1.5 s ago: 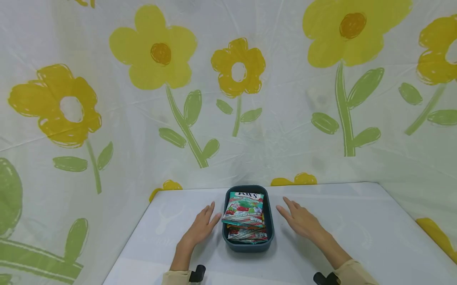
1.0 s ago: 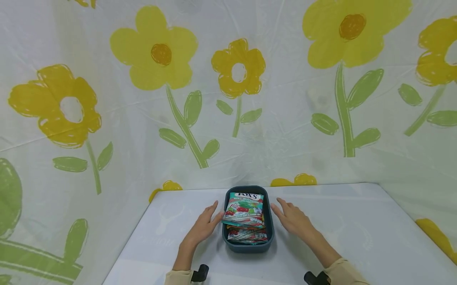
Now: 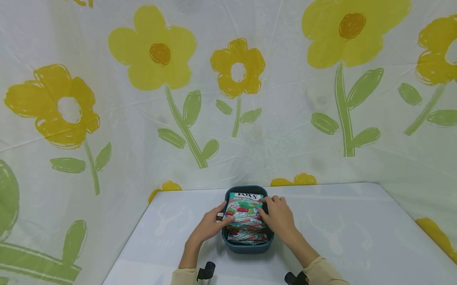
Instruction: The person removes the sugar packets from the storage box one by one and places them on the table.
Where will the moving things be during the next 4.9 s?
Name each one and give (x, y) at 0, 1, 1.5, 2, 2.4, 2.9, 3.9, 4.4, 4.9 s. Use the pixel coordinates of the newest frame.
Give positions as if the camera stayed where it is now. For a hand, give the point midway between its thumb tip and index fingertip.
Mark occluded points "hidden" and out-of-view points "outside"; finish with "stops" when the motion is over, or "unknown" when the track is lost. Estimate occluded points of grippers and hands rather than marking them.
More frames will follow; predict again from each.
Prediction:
teal Fox's mint candy packet: (244, 209) (241, 209) (241, 209) (241, 208) (241, 207) (241, 205) (257, 207) (265, 204) (270, 204)
right hand: (259, 208) (252, 208) (252, 200) (251, 194) (252, 195) (251, 193) (269, 193) (277, 193) (283, 192)

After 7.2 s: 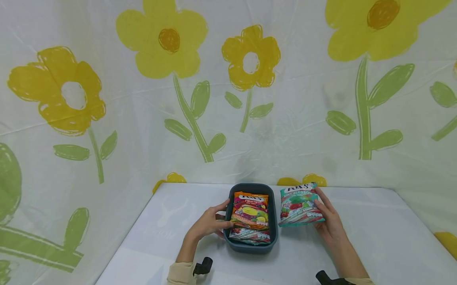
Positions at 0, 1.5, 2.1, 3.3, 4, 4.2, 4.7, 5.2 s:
teal Fox's mint candy packet: (301, 205) (293, 210) (294, 211) stops
right hand: (316, 195) (304, 199) (303, 205) (304, 211) (301, 217) stops

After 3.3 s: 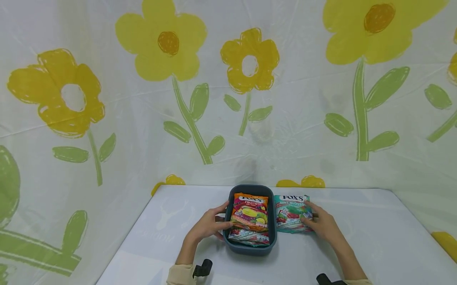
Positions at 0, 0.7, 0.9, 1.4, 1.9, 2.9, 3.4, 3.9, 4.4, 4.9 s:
right hand: (303, 212) (300, 218) (300, 219) (299, 219) (299, 217) (289, 216) (284, 214) (280, 212) (272, 211) (264, 211)

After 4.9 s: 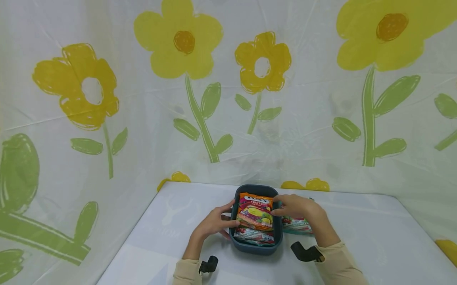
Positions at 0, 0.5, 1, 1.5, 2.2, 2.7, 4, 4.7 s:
right hand: (271, 210) (268, 208) (262, 209) (257, 210) (252, 210) (253, 212) (257, 208) (258, 194)

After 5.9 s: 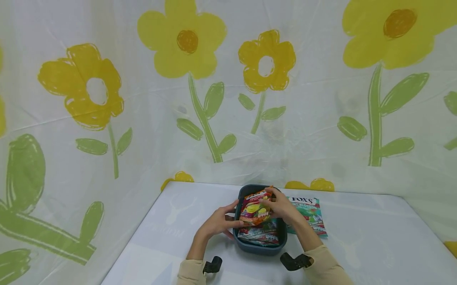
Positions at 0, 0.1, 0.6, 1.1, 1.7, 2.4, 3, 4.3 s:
orange Fox's fruit candy packet: (257, 207) (257, 206) (256, 205) (256, 203) (260, 198) (267, 198) (274, 200) (296, 209)
right hand: (262, 196) (262, 195) (262, 194) (262, 193) (266, 191) (276, 190) (285, 192) (308, 199)

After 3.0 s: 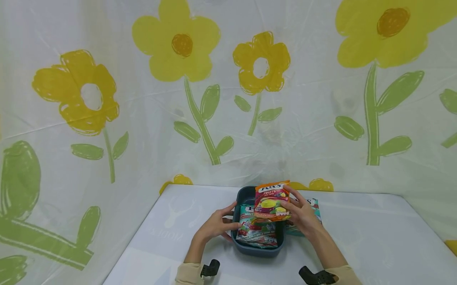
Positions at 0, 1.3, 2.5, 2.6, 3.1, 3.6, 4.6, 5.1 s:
orange Fox's fruit candy packet: (272, 201) (294, 210) (312, 206) (314, 206) (323, 206) (334, 207) (340, 213) (339, 214)
right hand: (282, 193) (306, 199) (327, 196) (329, 195) (339, 196) (350, 198) (356, 203) (353, 203)

